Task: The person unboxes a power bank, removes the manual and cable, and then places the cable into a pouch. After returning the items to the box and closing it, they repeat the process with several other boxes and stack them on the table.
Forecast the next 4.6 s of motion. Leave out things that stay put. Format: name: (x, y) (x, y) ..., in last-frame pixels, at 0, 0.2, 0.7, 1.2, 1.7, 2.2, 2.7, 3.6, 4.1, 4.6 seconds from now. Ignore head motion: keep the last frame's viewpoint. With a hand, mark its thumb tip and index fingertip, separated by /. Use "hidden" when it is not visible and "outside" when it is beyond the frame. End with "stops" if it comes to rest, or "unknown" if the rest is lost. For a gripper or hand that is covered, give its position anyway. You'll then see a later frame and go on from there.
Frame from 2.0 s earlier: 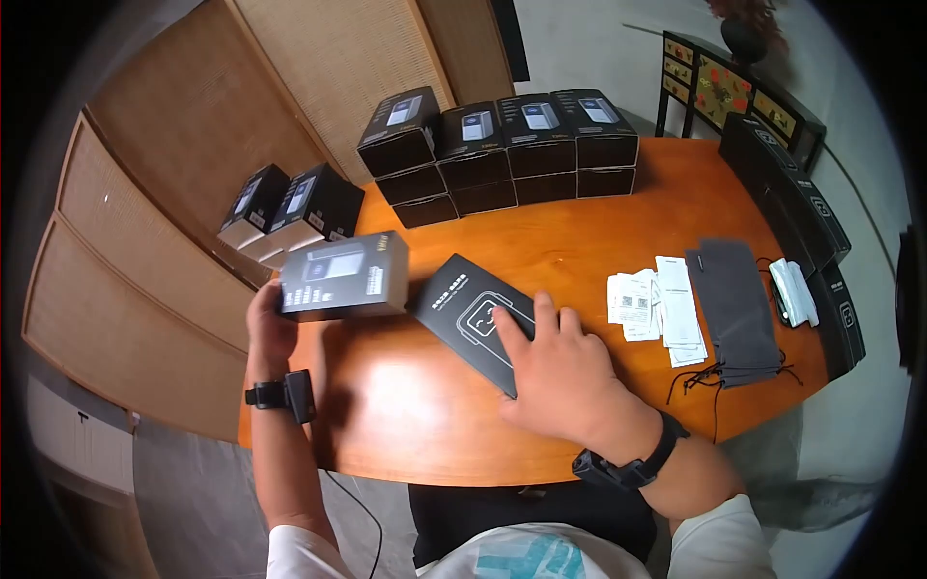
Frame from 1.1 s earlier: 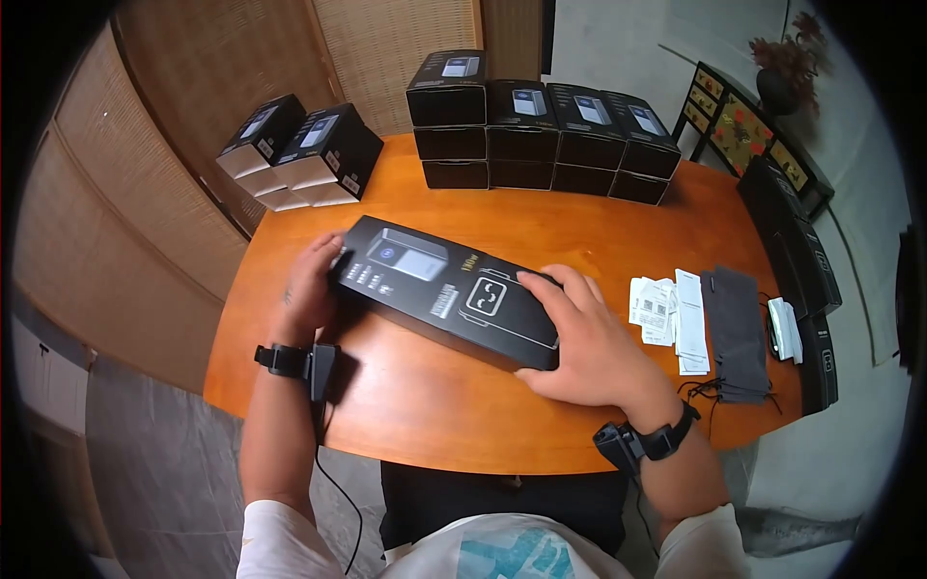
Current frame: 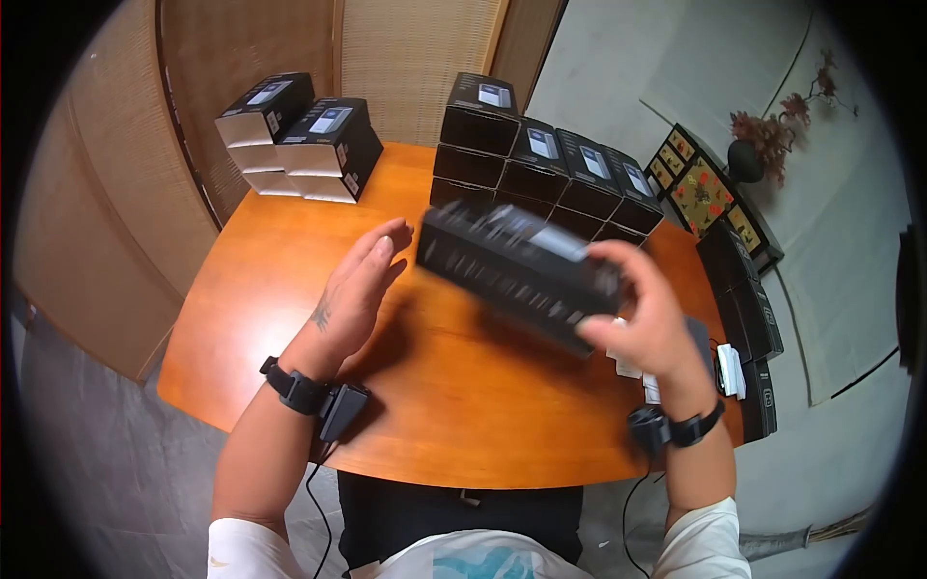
black printed power bank box sleeve: (519, 271) (584, 122) (549, 130) stops
black box with smiling robot drawing: (753, 311) (753, 311) (753, 311) (753, 311) (753, 311) (761, 320) (581, 307) (483, 334) (554, 355) (505, 373)
left hand: (377, 236)/(403, 225) (381, 232)/(397, 229) (374, 232)/(389, 235) (370, 228)/(386, 235) (369, 237)/(383, 243) (369, 242)/(382, 248) (416, 289)/(415, 241) (444, 327)/(455, 283) (523, 334)/(529, 281) (480, 280)/(457, 238)
right hand: (582, 329)/(593, 253) (608, 162)/(634, 144) (535, 162)/(577, 134) (540, 164)/(568, 129) (697, 242)/(715, 214) (764, 339)/(782, 335) (629, 352)/(650, 285) (532, 346)/(536, 314) (675, 276)/(636, 252) (543, 363)/(553, 304)

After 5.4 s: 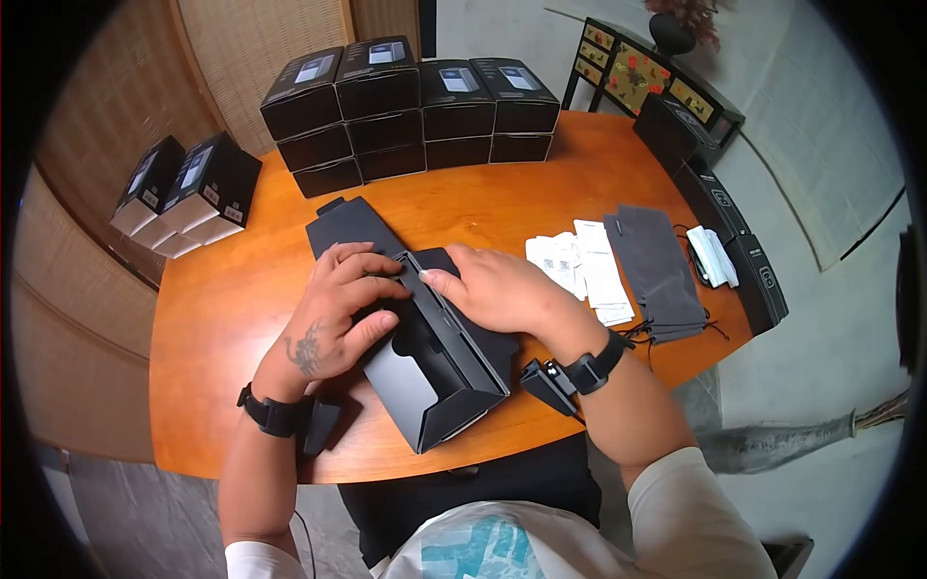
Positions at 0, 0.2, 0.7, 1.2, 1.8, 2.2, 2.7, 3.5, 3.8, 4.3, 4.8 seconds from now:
black box with smiling robot drawing: (427, 355) (422, 350) (412, 354) (409, 362) (406, 357) stops
small white packet with QR codes: (553, 259) (552, 260) (549, 263) (409, 345) (415, 366) (415, 366) (415, 366) (415, 366) (415, 366) hidden hidden
white folded manual: (600, 268) (600, 268) (600, 268) (600, 268) (600, 268) (600, 268) (604, 261) (571, 245) (602, 216) (413, 352) (417, 356)
left hand: (401, 321)/(396, 300) (378, 308)/(361, 312) (324, 341)/(345, 299) (345, 330)/(369, 296) (345, 325)/(370, 291) (344, 324)/(364, 293) (350, 322)/(366, 294) (350, 322)/(368, 294) (349, 321)/(366, 292) (351, 327)/(365, 289) (336, 295)/(346, 268)
right hand: (427, 275)/(457, 261) (505, 238)/(516, 227) (556, 265)/(554, 236) (425, 346)/(409, 322) (436, 338)/(431, 319) (593, 242)/(609, 216) (600, 239)/(607, 213) (583, 256)/(596, 223) (601, 190)/(610, 146) (407, 339)/(367, 306) (452, 267)/(444, 231)

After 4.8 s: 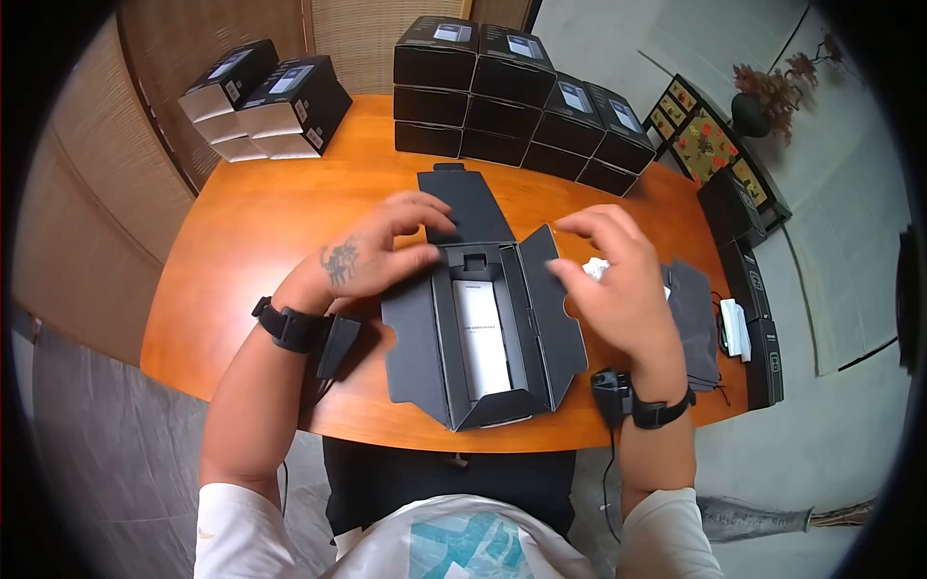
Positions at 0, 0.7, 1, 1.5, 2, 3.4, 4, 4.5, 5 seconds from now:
gray drawstring pouch: (692, 321) (692, 321) (692, 321) (697, 330) (694, 327) (395, 201) (408, 202) (421, 207) (438, 201)
cable in white wrapper: (733, 329) (733, 329) (733, 329) (733, 329) (733, 329) (731, 320) (758, 277) (519, 264) (538, 244)
left hand: (428, 252)/(445, 230) (408, 215)/(417, 219) (400, 198)/(407, 205) (414, 206)/(419, 212) (419, 210)/(420, 217) (399, 195)/(404, 183) (395, 202)/(405, 178) (419, 207)/(414, 180) (411, 225)/(424, 191)
right hand: (561, 264)/(566, 230) (701, 319)/(705, 296) (700, 382)/(697, 363) (706, 365)/(702, 358) (694, 375)/(693, 366) (733, 345)/(739, 337) (774, 300)/(780, 290) (613, 305)/(607, 283) (605, 296)/(608, 278)

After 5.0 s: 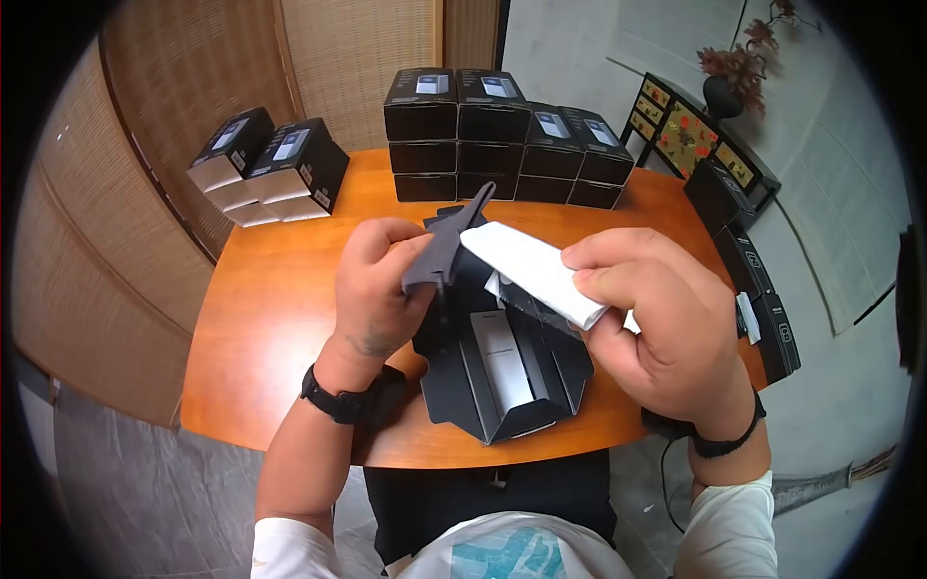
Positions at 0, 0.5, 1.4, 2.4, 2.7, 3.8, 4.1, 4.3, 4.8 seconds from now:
gray drawstring pouch: (446, 246) (458, 290) (442, 278) (321, 246) (318, 230) (359, 219) (393, 233) (419, 239) (449, 315)
cable in white wrapper: (533, 272) (531, 301) (493, 268) hidden hidden hidden hidden hidden hidden
left hand: (426, 270)/(434, 240) (444, 290)/(464, 256) (458, 293)/(462, 262) (293, 230)/(313, 199) (285, 212)/(304, 189) (351, 246)/(363, 199) (389, 259)/(397, 224) (413, 269)/(420, 238) (389, 260)/(412, 241)
right hand: (592, 303)/(587, 289) (571, 310)/(562, 297) (555, 270)/(538, 260) (361, 233)/(369, 222) (344, 179)/(345, 169) (387, 228)/(377, 194) (412, 254)/(392, 214) (433, 259)/(414, 219) (493, 258)/(468, 228)

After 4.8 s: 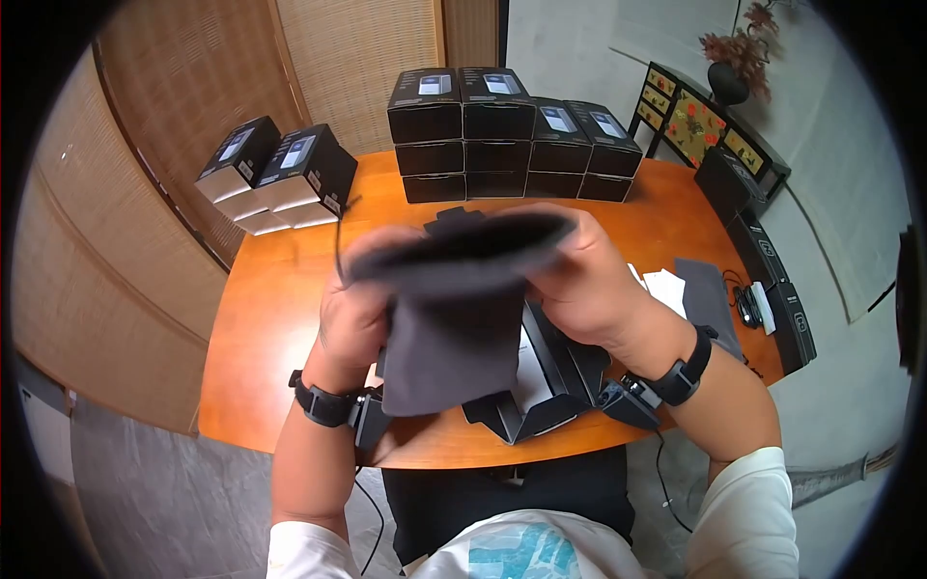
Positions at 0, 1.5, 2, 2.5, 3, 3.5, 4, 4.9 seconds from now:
black box with smiling robot drawing: (533, 371) (514, 374) (523, 354) (516, 350) (537, 358) (524, 359) stops
gray drawstring pouch: (455, 316) (517, 361) (525, 355) hidden hidden hidden hidden hidden
left hand: (395, 262)/(417, 243) (473, 329)/(503, 296) (444, 292)/(451, 274) (468, 291)/(426, 231) (446, 320)/(486, 321) (466, 315)/(484, 322) (471, 327)/(483, 325) (307, 166)/(305, 160)
right hand: (497, 257)/(470, 228) (531, 353)/(514, 333) (552, 352)/(545, 339) (537, 410)/(534, 379) (545, 417)/(558, 395) (548, 432)/(566, 409) (534, 452)/(557, 417) (516, 440)/(546, 393)

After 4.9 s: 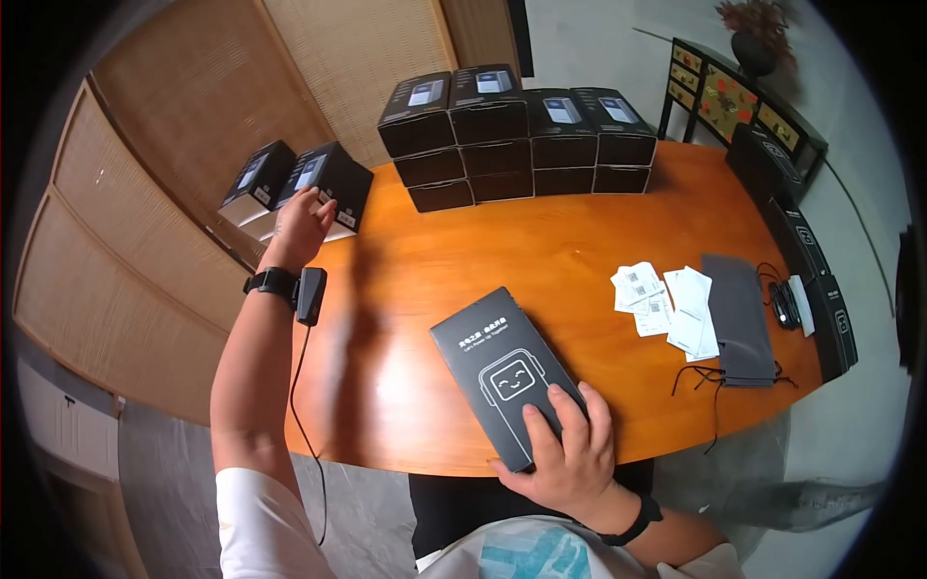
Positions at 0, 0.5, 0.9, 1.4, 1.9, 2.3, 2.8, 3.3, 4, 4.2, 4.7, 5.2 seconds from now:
black box with smiling robot drawing: (507, 376) (506, 377) (507, 378) (504, 377) (504, 381) (497, 409) (502, 442) hidden hidden hidden hidden hidden
black printed power bank box sleeve: (324, 179) (381, 264) (389, 284) (404, 278) (418, 301) (425, 313) (488, 358) (535, 318) (545, 95) (545, 92) (560, 97) (560, 97)
left hand: (315, 188)/(316, 181) (402, 315)/(387, 268) (347, 240)/(349, 219) (346, 255)/(347, 260) (351, 262)/(361, 269) (365, 267)/(378, 267) (433, 316)/(460, 296) (397, 289)/(427, 271) (409, 292)/(418, 285) stops
right hand: (505, 454)/(532, 411) (506, 455)/(532, 412) (505, 457)/(530, 412) (505, 458)/(530, 411) (506, 461)/(523, 419) (517, 484)/(527, 436) (461, 450)/(482, 358) (602, 338)/(596, 276) (535, 140)/(556, 92) (545, 134)/(553, 85) (588, 264)/(593, 220) (835, 350)/(857, 324)

